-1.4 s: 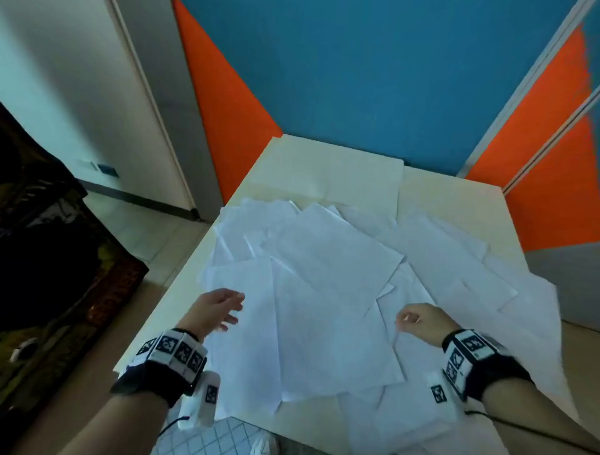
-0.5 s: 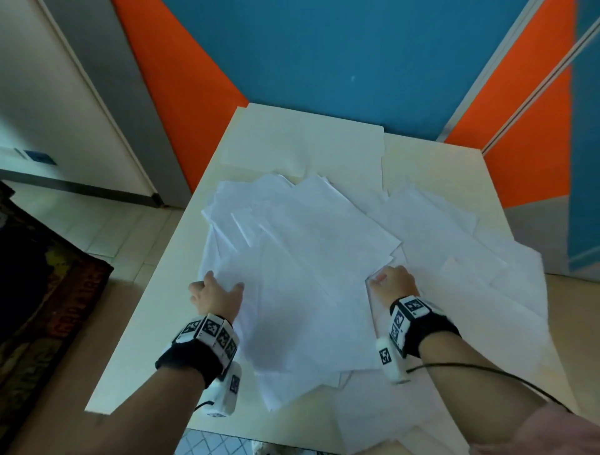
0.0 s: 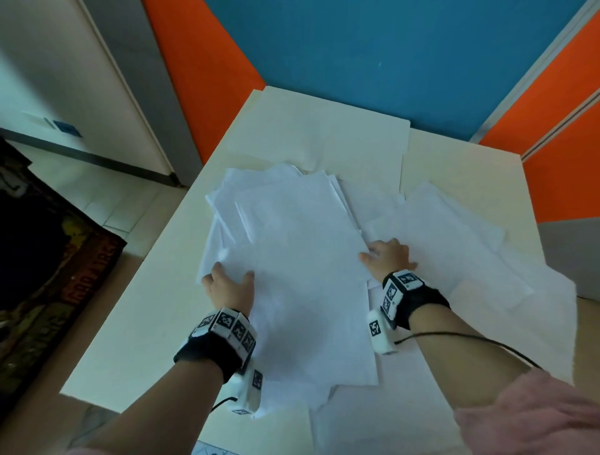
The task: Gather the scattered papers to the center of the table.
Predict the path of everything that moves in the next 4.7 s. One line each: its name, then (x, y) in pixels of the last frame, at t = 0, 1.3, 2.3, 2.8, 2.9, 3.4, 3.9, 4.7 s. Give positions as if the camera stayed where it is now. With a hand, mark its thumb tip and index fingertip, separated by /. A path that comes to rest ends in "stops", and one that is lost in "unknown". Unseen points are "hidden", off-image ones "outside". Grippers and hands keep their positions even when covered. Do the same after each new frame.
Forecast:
pile of white paper sheets: (300, 277) (308, 289) (308, 288) (303, 279) (302, 276) (296, 274) (299, 290) (312, 291)
left hand: (249, 272)/(218, 265) (255, 273)/(244, 265) (251, 280)/(243, 278) (245, 237)/(230, 251) (252, 233)/(240, 241) (244, 243)/(237, 237) (262, 240)/(240, 231) (278, 271)/(244, 249)
right hand: (363, 255)/(370, 249) (388, 279)/(390, 282) (382, 293)/(376, 292) (375, 261)/(387, 258) (359, 260)/(361, 264) (356, 233)/(361, 236) (336, 255)/(343, 238) (387, 288)/(384, 280)

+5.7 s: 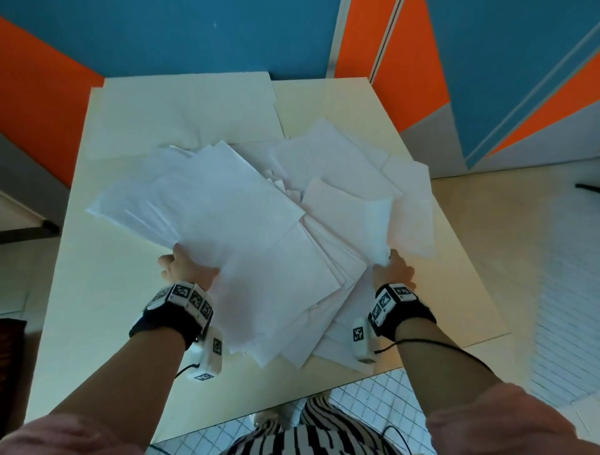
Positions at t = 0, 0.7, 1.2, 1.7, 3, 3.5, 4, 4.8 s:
pile of white paper sheets: (267, 253) (254, 247) (240, 250) (248, 240) (245, 250) (249, 250) (255, 248) (252, 246)
left hand: (218, 271)/(183, 255) (179, 237)/(178, 248) (175, 248)/(159, 254) (168, 237)/(162, 247) (192, 237)/(166, 240) (178, 214)/(168, 240) (187, 220)/(170, 238) (186, 220)/(170, 239)
right hand: (380, 267)/(386, 258) (364, 224)/(367, 213) (404, 123)/(400, 127) (318, 191)/(325, 185) (325, 158)/(321, 157) (260, 214)/(256, 210) (333, 172)/(328, 167) (326, 162)/(317, 170)

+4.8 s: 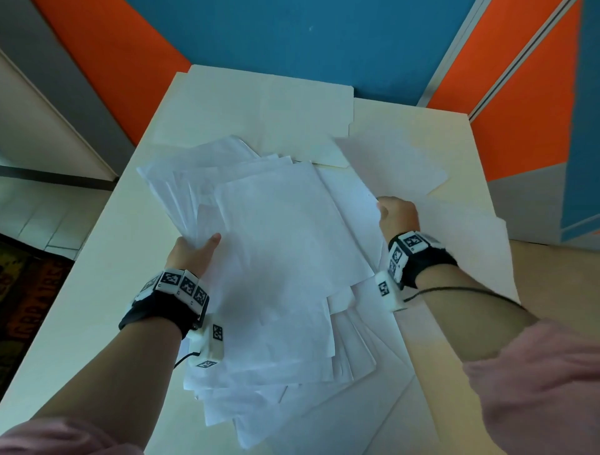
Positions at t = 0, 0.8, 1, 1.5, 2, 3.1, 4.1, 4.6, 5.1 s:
pile of white paper sheets: (277, 281) (290, 286) (295, 288) (294, 287) (285, 286) (277, 284) (308, 279) (306, 275) (314, 274)
left hand: (217, 234)/(197, 247) (221, 261)/(201, 255) (221, 260)/(205, 254) (225, 261)/(207, 249) (215, 256)/(204, 257) (215, 249)/(212, 269) (254, 290)/(250, 300) (210, 205)/(169, 199) (251, 196)/(225, 172)
right hand: (389, 210)/(376, 215) (449, 278)/(478, 266) (429, 285)/(469, 282) (396, 268)/(414, 251) (428, 220)/(441, 205) (376, 248)/(392, 257) (392, 354)/(416, 359) (411, 361)/(447, 384) (406, 348)/(433, 366)

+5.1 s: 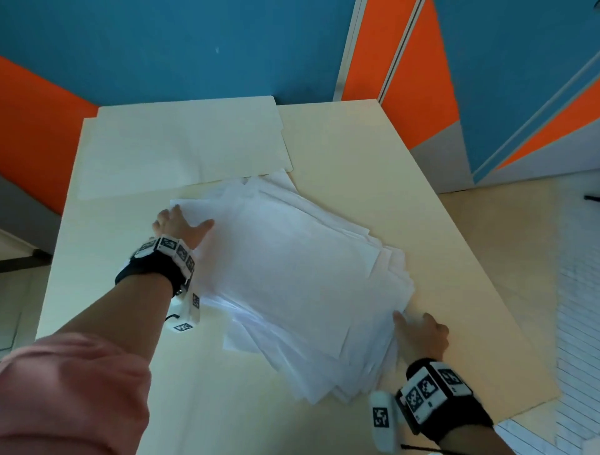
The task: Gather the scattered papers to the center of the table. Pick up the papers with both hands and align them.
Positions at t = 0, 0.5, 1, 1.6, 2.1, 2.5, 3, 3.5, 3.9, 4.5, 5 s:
pile of white paper sheets: (295, 277) (308, 271) (298, 273) (281, 288) (279, 299) (271, 162) (272, 165) (275, 180) (280, 201) (277, 199) (258, 83)
left hand: (210, 223)/(174, 207) (237, 218)/(201, 186) (243, 324)/(244, 344) (252, 290)/(242, 295) (256, 330)/(245, 309) (236, 229)/(218, 206) (236, 232)/(220, 185) (235, 238)/(220, 195) (242, 248)/(230, 197) (251, 245)/(233, 213) (227, 170)/(207, 145)
right hand: (394, 312)/(420, 319) (386, 308)/(418, 307) (336, 245)/(359, 220) (311, 265)/(323, 252) (322, 280)/(321, 266) (346, 195)/(351, 175) (336, 199)/(352, 169) (346, 203)/(359, 187) (340, 229)/(339, 199) (335, 235)/(338, 196) (338, 169)/(358, 161)

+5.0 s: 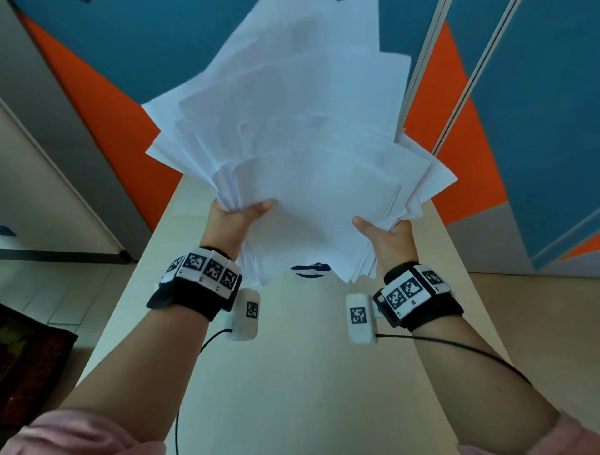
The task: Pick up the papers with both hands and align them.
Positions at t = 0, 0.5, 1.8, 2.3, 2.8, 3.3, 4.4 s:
pile of white paper sheets: (305, 155) (302, 215) (311, 236) (314, 238) (305, 248) (304, 218) (311, 245)
left hand: (274, 204)/(266, 187) (275, 256)/(268, 229) (275, 265)/(274, 243) (276, 258)/(271, 246) (269, 255)/(265, 245) (272, 242)/(265, 219) (278, 263)/(266, 230)
right hand: (353, 216)/(367, 213) (351, 255)/(362, 249) (378, 175)/(389, 138) (418, 144)/(414, 132) (380, 243)/(390, 210) (344, 244)/(361, 228) (402, 182)/(404, 172)

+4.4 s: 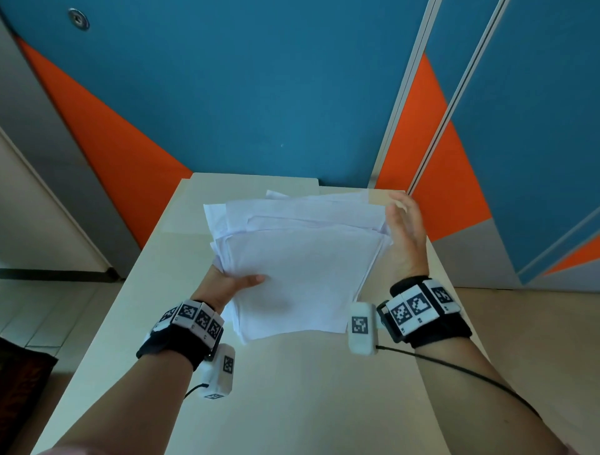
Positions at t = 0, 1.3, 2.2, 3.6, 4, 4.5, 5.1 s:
pile of white paper sheets: (298, 265) (301, 269) (283, 255) (289, 290) (289, 274) (289, 252) (292, 259)
left hand: (265, 282)/(254, 249) (268, 281)/(261, 250) (243, 265)/(240, 251) (256, 287)/(253, 270) (257, 273)/(249, 254) (258, 273)/(250, 246) (247, 248)/(241, 247)
right hand: (384, 203)/(386, 194) (382, 219)/(380, 220) (362, 261)/(356, 245) (324, 285)/(350, 263) (328, 274)/(338, 255) (322, 268)/(333, 237) (346, 238)/(370, 207)

